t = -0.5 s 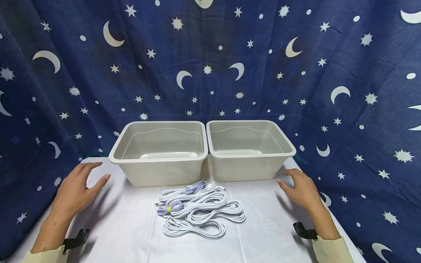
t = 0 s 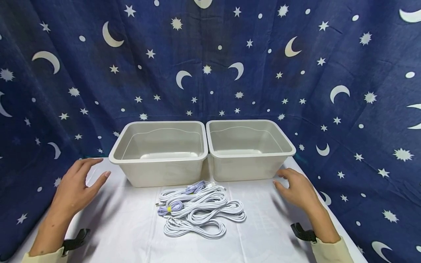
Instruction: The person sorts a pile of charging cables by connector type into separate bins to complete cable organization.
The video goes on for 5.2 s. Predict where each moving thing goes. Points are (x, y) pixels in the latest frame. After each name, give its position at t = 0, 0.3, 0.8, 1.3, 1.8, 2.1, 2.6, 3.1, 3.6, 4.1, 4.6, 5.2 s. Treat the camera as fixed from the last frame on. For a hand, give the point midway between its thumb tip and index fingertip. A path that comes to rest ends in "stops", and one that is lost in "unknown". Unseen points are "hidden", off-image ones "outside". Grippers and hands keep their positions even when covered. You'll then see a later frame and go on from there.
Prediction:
left hand: (105, 167) (107, 167) (115, 166) (129, 160) (142, 157) (148, 158) (148, 163) stops
right hand: (279, 179) (275, 179) (267, 179) (253, 178) (239, 177) (232, 176) (219, 179) (203, 184) (193, 187) (189, 188) (190, 192) (188, 186)

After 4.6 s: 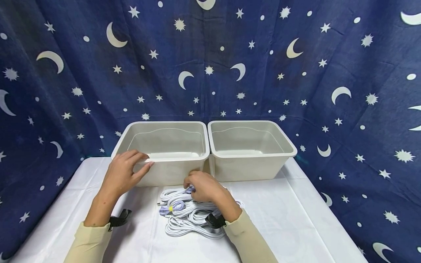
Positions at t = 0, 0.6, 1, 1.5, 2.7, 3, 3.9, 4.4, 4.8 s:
small purple cable bundle: (191, 189) (193, 184) (195, 181) (190, 173) (194, 154) (196, 155) hidden hidden hidden
right hand: (191, 192) (190, 186) (189, 182) (187, 174) (196, 156) (197, 154) (195, 158) (191, 165) (184, 175)

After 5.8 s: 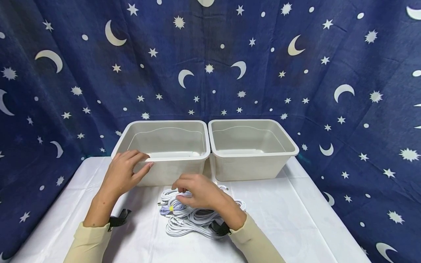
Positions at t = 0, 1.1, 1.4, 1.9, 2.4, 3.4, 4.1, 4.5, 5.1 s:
purple cable coil with yellow tie: (172, 207) (172, 208) (172, 208) (172, 207) (173, 209) (171, 205) (172, 196) (173, 190) (178, 176)
right hand: (176, 195) (173, 209) (174, 210) (175, 209) (178, 210) (178, 206) (178, 197) (180, 191) (185, 178)

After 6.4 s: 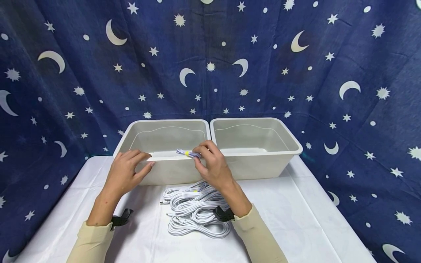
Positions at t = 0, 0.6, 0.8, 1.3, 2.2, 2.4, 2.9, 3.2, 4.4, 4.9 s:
right hand: (195, 156) (194, 159) (195, 160) (199, 166) (197, 182) (199, 183) (201, 185) stops

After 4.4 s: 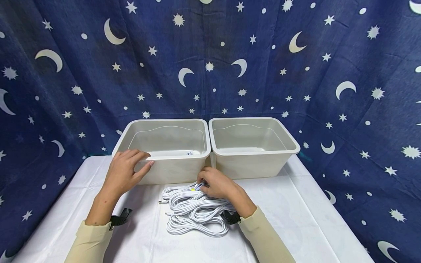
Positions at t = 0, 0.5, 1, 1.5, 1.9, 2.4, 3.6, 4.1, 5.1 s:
purple cable bundle with yellow tie: (194, 188) (194, 189) (194, 189) (193, 188) (192, 186) (190, 184) (187, 172) (189, 161) (195, 152)
right hand: (201, 187) (201, 188) (198, 188) (195, 188) (194, 186) (193, 184) (193, 173) (196, 164) (200, 153)

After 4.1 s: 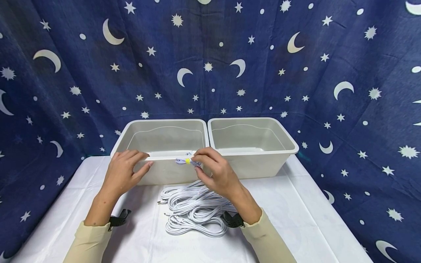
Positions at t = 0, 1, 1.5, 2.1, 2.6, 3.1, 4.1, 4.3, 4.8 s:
purple cable bundle with yellow tie: (188, 161) (194, 152) (187, 153) stops
left hand: (150, 162) (150, 162) (149, 162) (149, 161) (150, 161) (150, 161) (153, 160) (158, 159) (185, 158)
right hand: (195, 164) (199, 153) (199, 152) (198, 154) (198, 157) (197, 162) (191, 180) (193, 185) (202, 195)

